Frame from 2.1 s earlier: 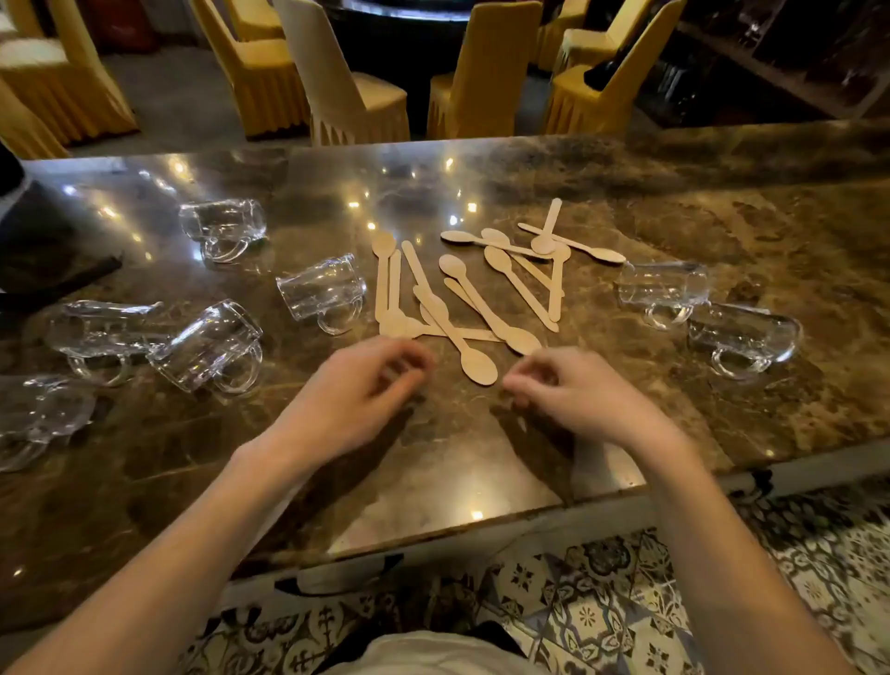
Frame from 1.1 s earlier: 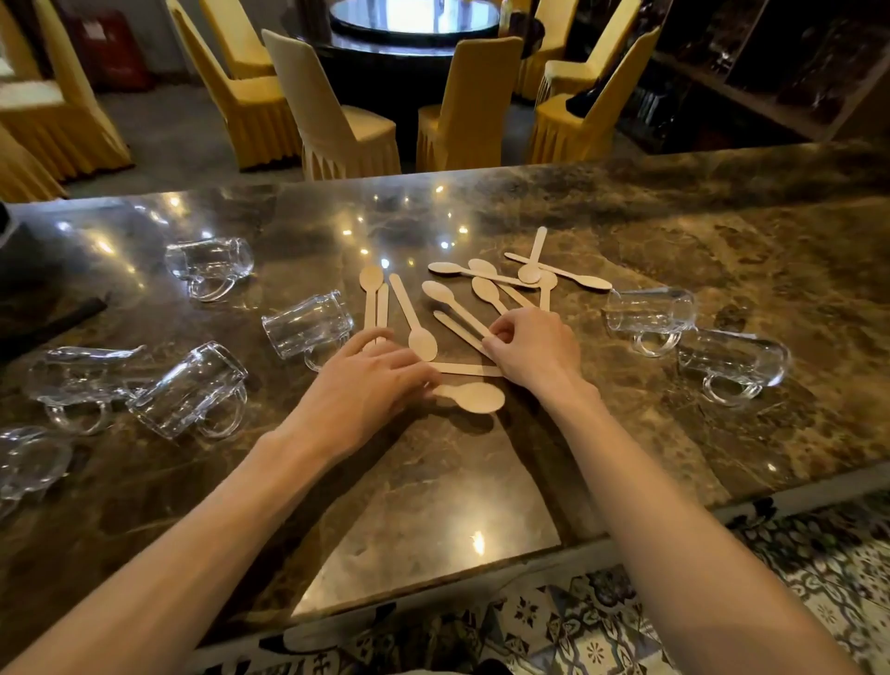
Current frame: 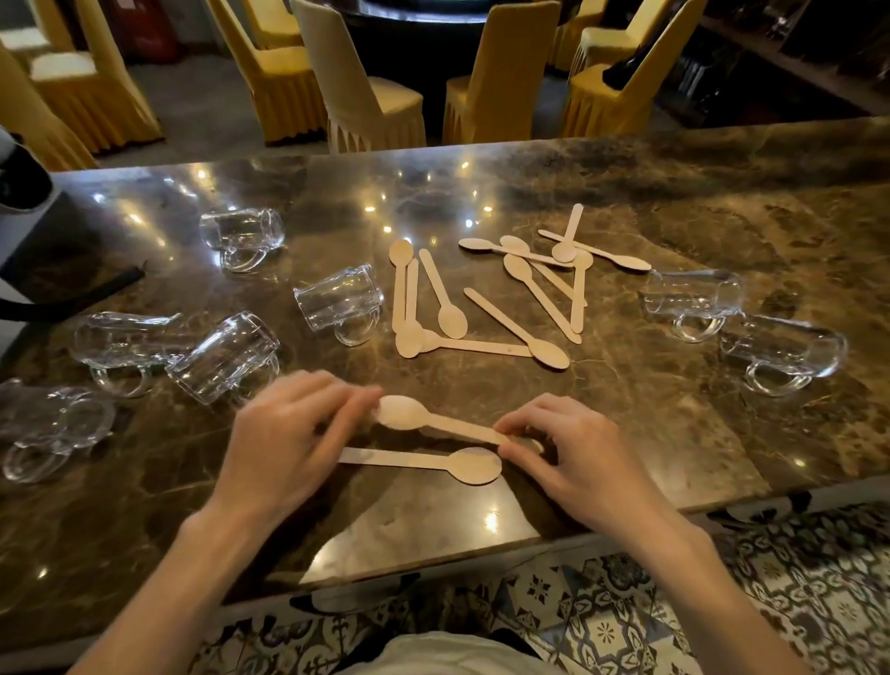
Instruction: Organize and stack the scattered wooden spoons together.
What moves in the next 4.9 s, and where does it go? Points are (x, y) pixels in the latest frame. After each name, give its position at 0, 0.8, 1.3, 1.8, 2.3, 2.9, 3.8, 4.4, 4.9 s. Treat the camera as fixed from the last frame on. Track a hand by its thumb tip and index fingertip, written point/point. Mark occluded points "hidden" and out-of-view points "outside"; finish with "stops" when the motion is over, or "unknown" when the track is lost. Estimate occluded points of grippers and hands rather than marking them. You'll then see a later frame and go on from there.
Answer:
wooden spoon: (456, 426) (446, 478) stops
wooden spoon: (516, 328) (516, 328) (525, 324) (490, 377) (425, 452) (435, 459) hidden hidden hidden
wooden spoon: (412, 306) (412, 306) (426, 326) (426, 272) (474, 342) (436, 451) (428, 456) stops
wooden spoon: (470, 345) (470, 345) (470, 345) (470, 345) (470, 345) (470, 345) (461, 343) (430, 414) (446, 446)
left hand: (381, 384)/(379, 390) (438, 290)/(408, 274) (428, 296)/(398, 280) (419, 269)/(402, 270) (442, 333)/(459, 335) (415, 433)/(425, 441) (413, 391)/(423, 374) (419, 250)/(396, 258) (411, 265)/(396, 266)
right hand: (496, 448)/(487, 429) (517, 404)/(519, 387) (541, 348)/(552, 336) (528, 412)/(525, 389) (481, 472)/(475, 447) (513, 451)/(506, 426) (497, 345)/(494, 333) (472, 428)/(466, 410) (473, 442)/(467, 427)

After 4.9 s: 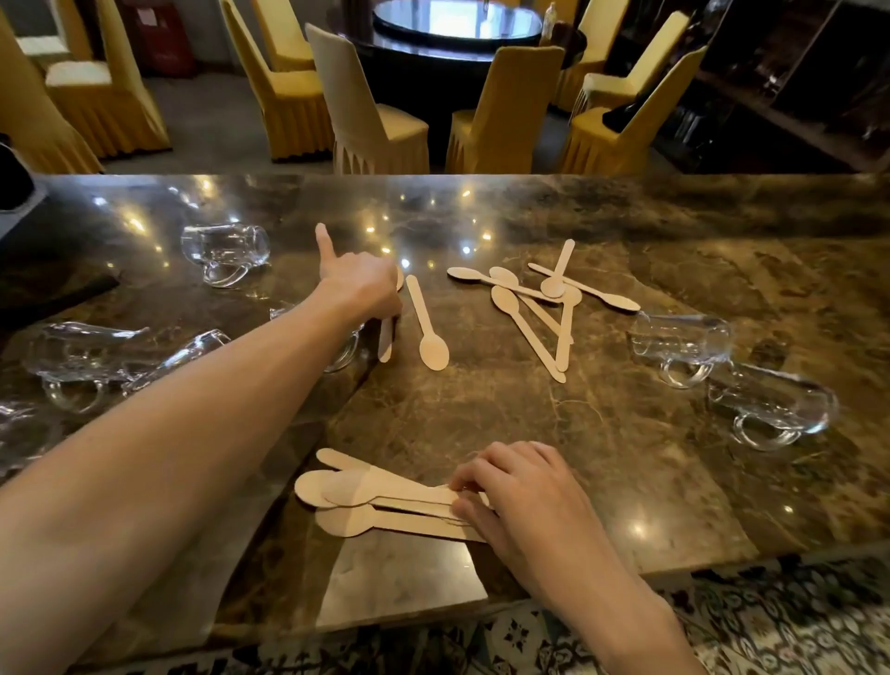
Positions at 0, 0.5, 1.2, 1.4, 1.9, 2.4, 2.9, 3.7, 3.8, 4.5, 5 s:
wooden spoon: (389, 317) (401, 302) (461, 448) (429, 485) (430, 484) (413, 477) stops
wooden spoon: (528, 334) (528, 334) (524, 325) (521, 325) (521, 331) (445, 400) (408, 472) (424, 466) stops
wooden spoon: (426, 324) (426, 324) (426, 324) (426, 324) (426, 324) (426, 324) (426, 326) (449, 326) (464, 332) (434, 456) (430, 455)
wooden spoon: (566, 328) (566, 328) (566, 328) (566, 328) (566, 328) (566, 328) (566, 328) (572, 327) (572, 326) (564, 327) (512, 314)
left hand: (395, 291)/(380, 291) (425, 284)/(399, 292) (452, 447)/(459, 438) (427, 480)/(431, 470) (430, 487)/(434, 471) (394, 307)/(407, 294) (417, 320)/(442, 310) (433, 321)/(443, 314) (441, 329)/(448, 320) (414, 463)/(423, 449) (411, 446)/(418, 438)
right hand: (442, 486)/(437, 468) (512, 359)/(519, 352) (528, 335)/(537, 329) (529, 336)/(537, 332) (531, 342)/(538, 340) (476, 414)/(473, 401) (441, 469)/(432, 453) (554, 350)/(573, 349) (555, 347)/(576, 345) (561, 355)/(571, 359) (540, 357)/(543, 357)

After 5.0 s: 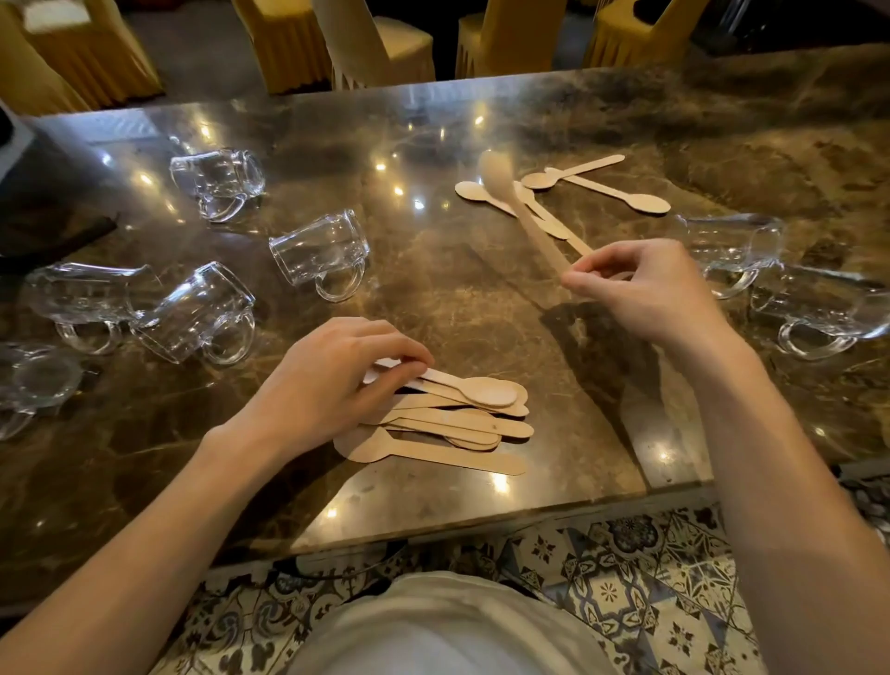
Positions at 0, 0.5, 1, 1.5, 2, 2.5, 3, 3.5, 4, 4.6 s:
wooden spoon: (528, 223) (437, 365) (438, 364) (438, 364) (438, 364) (438, 364) (438, 364) hidden hidden hidden
wooden spoon: (506, 207) (506, 207) (506, 207) (523, 212) (525, 218) (520, 209) (459, 319) (425, 393) (408, 387) (408, 387)
wooden spoon: (608, 191) (608, 191) (608, 191) (602, 183) (595, 198) (603, 191) (528, 263) (433, 346) (437, 364) (450, 365)
left hand: (424, 368)/(432, 362) (383, 314)/(387, 297) (454, 266)/(454, 256) (513, 209)/(526, 184) (514, 210)/(527, 201) (501, 209)/(516, 199) (426, 324)/(452, 310) (406, 391)/(423, 390) (364, 338)/(369, 324) (474, 209)/(473, 202)
right hand: (561, 270)/(565, 271) (477, 375)/(478, 379) (523, 307)/(523, 304) (612, 199)/(616, 180) (611, 202)/(612, 196) (633, 192)/(627, 193) (550, 263)/(534, 256) (452, 340)/(437, 328) (447, 345)/(441, 337) (572, 230)/(578, 226)

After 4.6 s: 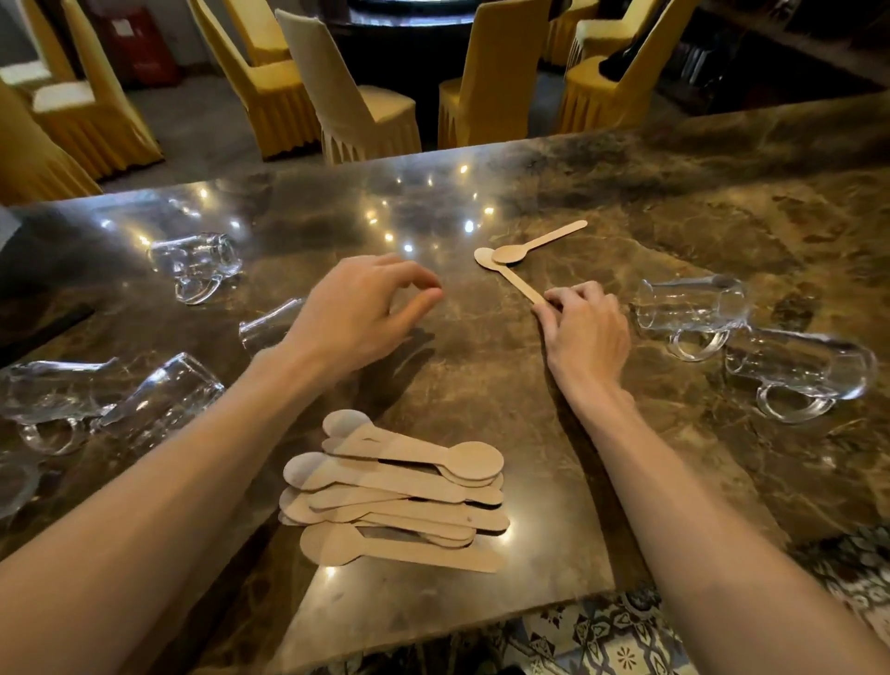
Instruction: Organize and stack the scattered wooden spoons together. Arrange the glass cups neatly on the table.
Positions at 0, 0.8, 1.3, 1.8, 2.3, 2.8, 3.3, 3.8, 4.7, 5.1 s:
wooden spoon: (538, 242) (542, 239) (553, 223) (433, 367) (371, 463) (362, 467) hidden hidden hidden hidden
wooden spoon: (516, 281) (523, 287) (517, 285) (514, 277) (510, 266) (414, 304) (371, 463) (370, 487) hidden hidden
small glass mug: (273, 326) (273, 326) (273, 326) (273, 326) (273, 326) (273, 326) (273, 326) (273, 326) (295, 334) (289, 343)
small glass mug: (161, 399) (161, 399) (161, 399) (161, 399) (161, 399) (161, 399) (161, 399) (161, 399) (162, 384) (208, 364)
left hand: (438, 292)/(439, 282) (541, 244)/(524, 235) (539, 226)/(530, 219) (399, 384)/(412, 359) (344, 473)/(361, 443) (270, 479)/(291, 447) (206, 546)/(205, 508) (193, 466)/(182, 426) (201, 399)/(191, 401) (218, 358)/(205, 381)
right hand: (541, 298)/(548, 292) (542, 297)/(546, 295) (541, 297)/(545, 295) (540, 294)/(544, 290) (548, 292)/(547, 289) (472, 344)/(468, 329) (418, 472)/(418, 449) (339, 390)/(339, 387) (301, 350)/(313, 368) (297, 312)/(294, 336)

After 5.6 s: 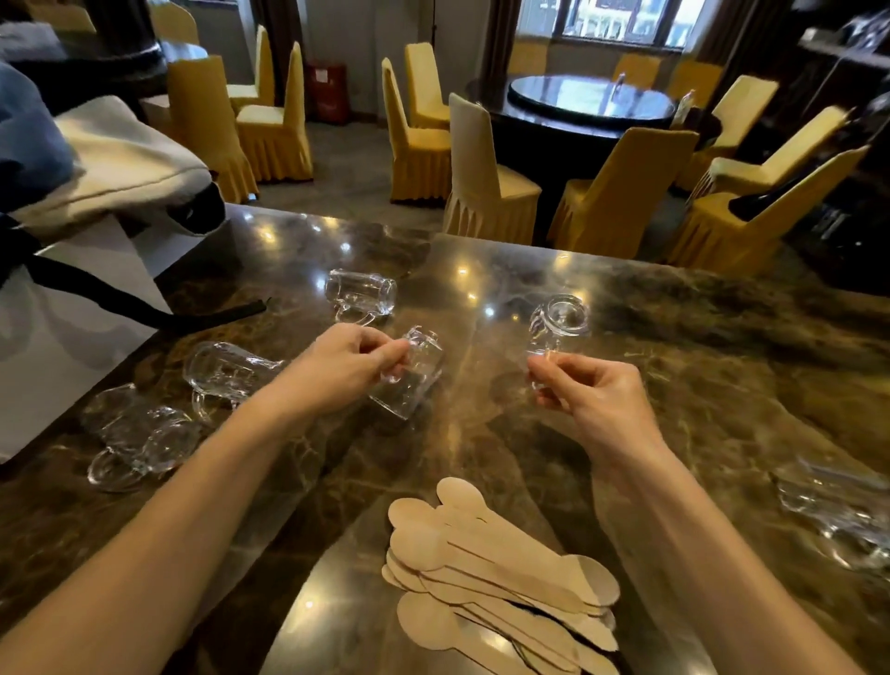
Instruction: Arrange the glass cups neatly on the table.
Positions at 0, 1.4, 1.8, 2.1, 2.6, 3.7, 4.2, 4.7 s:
small glass mug: (558, 331) (532, 333) stops
small glass mug: (407, 373) (484, 318) stops
small glass mug: (142, 430) (142, 430) (142, 430) (142, 430) (148, 425) (258, 348) (431, 307) (433, 315)
small glass mug: (229, 373) (229, 373) (229, 373) (229, 373) (234, 368) (394, 303) (650, 338) (597, 353)
left hand: (408, 339)/(412, 366) (466, 355)/(464, 336) (230, 476)/(239, 456) (95, 506)/(99, 472) (137, 484)/(132, 464) (253, 364)/(258, 353) (421, 318)/(428, 315) (429, 319)/(434, 322)
right hand: (530, 357)/(524, 365) (507, 345)/(509, 354) (491, 342)/(498, 329) (255, 407)/(246, 402) (211, 422)/(200, 416) (384, 343)/(381, 329) (622, 367)/(626, 356) (579, 373)/(586, 360)

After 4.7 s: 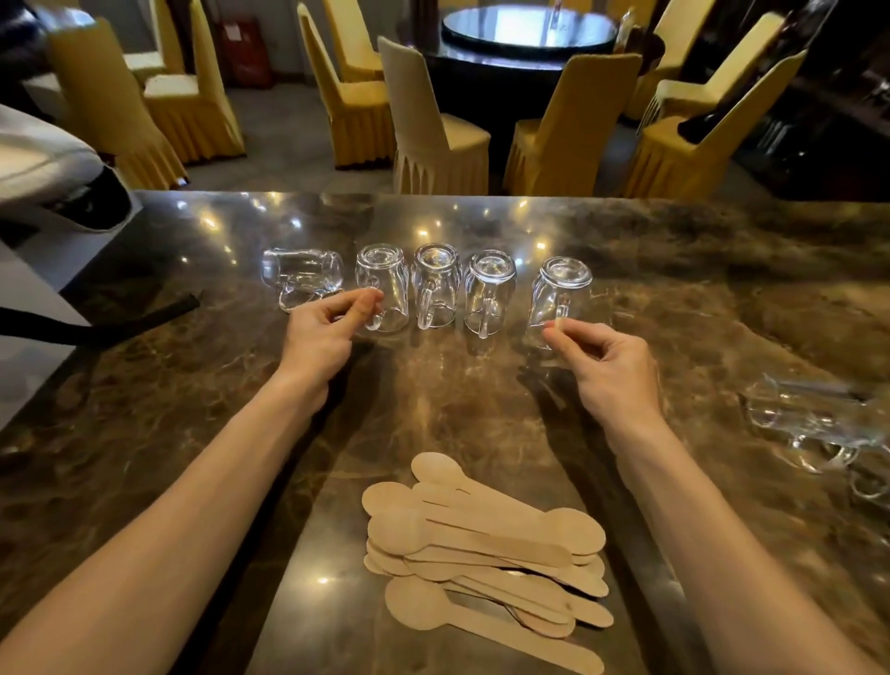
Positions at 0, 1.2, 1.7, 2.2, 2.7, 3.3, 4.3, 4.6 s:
small glass mug: (809, 413) (809, 413) (809, 413) (809, 413) (809, 413) (822, 402) (761, 350) (626, 301)
small glass mug: (872, 466) (872, 466) (872, 466) (872, 466) (872, 466) outside (887, 368) (733, 319)
right hand: (542, 325)/(548, 310) (671, 380)/(668, 371) (823, 474)/(821, 474) (804, 453)/(821, 440) outside outside outside/(881, 401) (722, 350)/(720, 349)

